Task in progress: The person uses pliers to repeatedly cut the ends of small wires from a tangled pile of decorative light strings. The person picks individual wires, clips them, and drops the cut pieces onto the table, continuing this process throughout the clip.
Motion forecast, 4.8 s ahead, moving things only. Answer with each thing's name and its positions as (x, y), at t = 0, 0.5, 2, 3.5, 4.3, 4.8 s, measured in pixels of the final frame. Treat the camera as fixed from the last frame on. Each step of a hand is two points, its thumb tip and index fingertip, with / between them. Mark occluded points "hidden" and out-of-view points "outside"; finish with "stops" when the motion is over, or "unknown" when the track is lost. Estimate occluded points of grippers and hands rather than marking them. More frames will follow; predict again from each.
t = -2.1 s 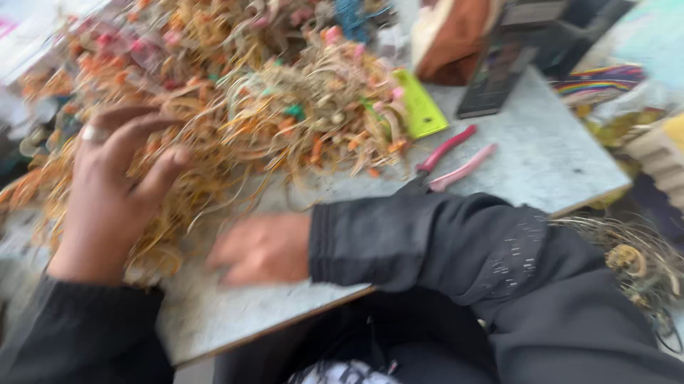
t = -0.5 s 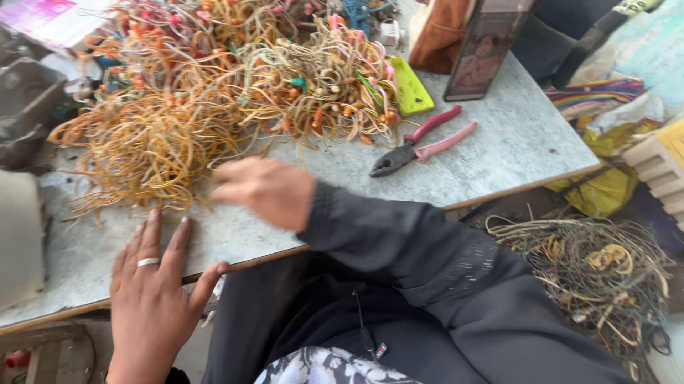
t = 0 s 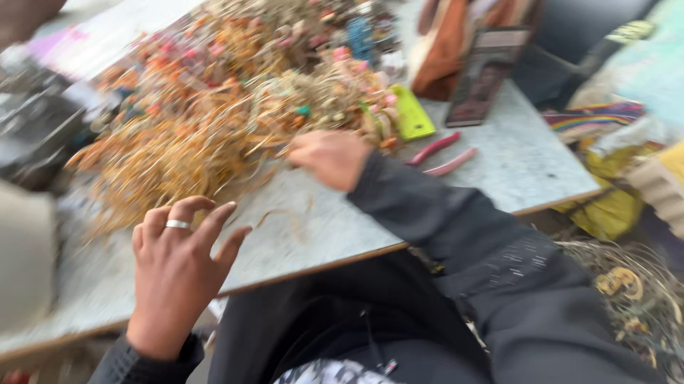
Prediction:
left hand: (248, 232)/(234, 205) (311, 165)/(305, 143) (273, 137)/(275, 121) (260, 152)/(263, 139) (291, 149)/(284, 132) (265, 161)/(265, 142)
right hand: (305, 165)/(295, 163) (318, 141)/(298, 121) (302, 122)/(305, 112) (326, 123)/(308, 83) (319, 144)/(319, 132) (290, 161)/(287, 148)

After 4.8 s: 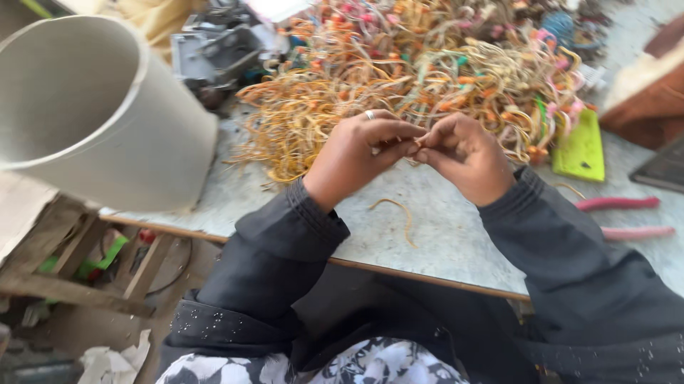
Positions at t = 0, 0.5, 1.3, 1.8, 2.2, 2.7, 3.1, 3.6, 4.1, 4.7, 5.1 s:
short wire with orange cap: hidden hidden hidden hidden hidden hidden (467, 103) (512, 83) (453, 113) (438, 121) (440, 126)
short wire with orange cap: hidden hidden hidden hidden hidden hidden hidden hidden (425, 99) (430, 116) (434, 121)
left hand: (405, 148)/(414, 129) (71, 94)/(72, 94) (415, 158)/(416, 134) (410, 133)/(422, 123) (395, 165)/(416, 128) (334, 152)/(361, 141) (381, 147)/(383, 141) (392, 150)/(391, 141) (419, 118)/(433, 92) (434, 130)/(438, 106) (443, 128)/(455, 104)
right hand: (423, 154)/(427, 140) (415, 151)/(409, 139) (417, 155)/(422, 129) (449, 129)/(456, 120) (508, 82)/(517, 68) (442, 139)/(437, 129) (480, 108)/(479, 96) (517, 86)/(531, 55) (463, 120)/(466, 97) (445, 135)/(449, 117) (451, 127)/(455, 116)

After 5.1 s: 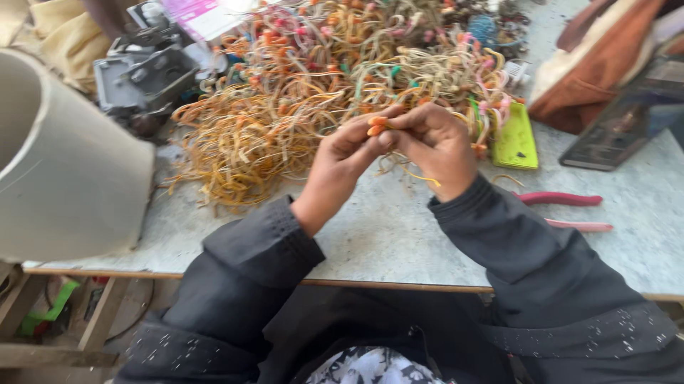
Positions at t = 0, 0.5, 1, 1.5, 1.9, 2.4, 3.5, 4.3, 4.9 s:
pliers with red and pink handles: (556, 211) (556, 211) (556, 211) (556, 211) (556, 211) (556, 211) (514, 207) (401, 235) (388, 193)
short wire with orange cap: (385, 134) (330, 93) (341, 105) (370, 167) (367, 169) (373, 175) (366, 129) (326, 101) (319, 93)
short wire with orange cap: (377, 131) (310, 98) (329, 108) (364, 175) (363, 182) (365, 183) (337, 181) stops
small tan wire piece: (507, 178) (507, 178) (507, 178) (507, 178) (506, 172) (487, 136) hidden hidden hidden
left hand: (387, 138)/(396, 112) (334, 95)/(346, 83) (340, 116)/(350, 95) (370, 169)/(373, 155) (373, 177)/(371, 169) (365, 176)/(376, 171) (365, 130)/(374, 117) (332, 103)/(328, 99) (321, 96)/(319, 81)
right hand: (396, 135)/(398, 124) (380, 156)/(371, 135) (525, 198)/(519, 182) (560, 210)/(543, 188) (521, 182)/(512, 168) (484, 145)/(494, 140) (529, 206)/(512, 187) (397, 236)/(378, 208) (371, 199)/(352, 177)

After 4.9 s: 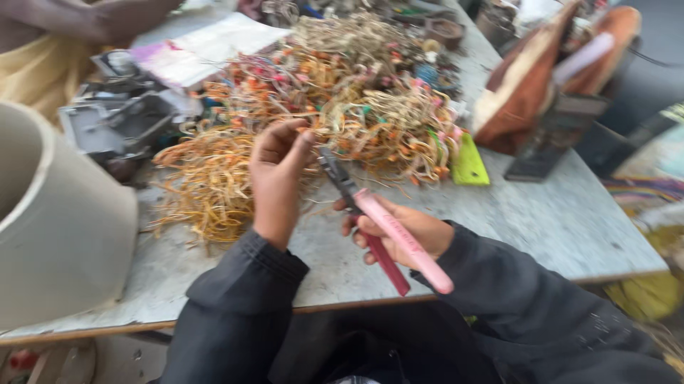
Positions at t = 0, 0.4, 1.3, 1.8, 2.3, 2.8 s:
pliers with red and pink handles: (374, 215) (372, 197) (382, 190) (376, 196) (372, 196) (364, 190)
short wire with orange cap: (303, 133) (306, 137) (329, 155) (324, 155) (322, 152) (308, 148)
left hand: (306, 136)/(302, 123) (307, 139)/(304, 129) (326, 156)/(326, 147) (321, 158)/(320, 151) (318, 154)/(316, 149) (309, 149)/(306, 143)
right hand: (361, 222)/(338, 206) (360, 199)/(336, 189) (380, 182)/(341, 176) (370, 179)/(337, 181) (378, 165)/(338, 189) (373, 212)/(346, 193)

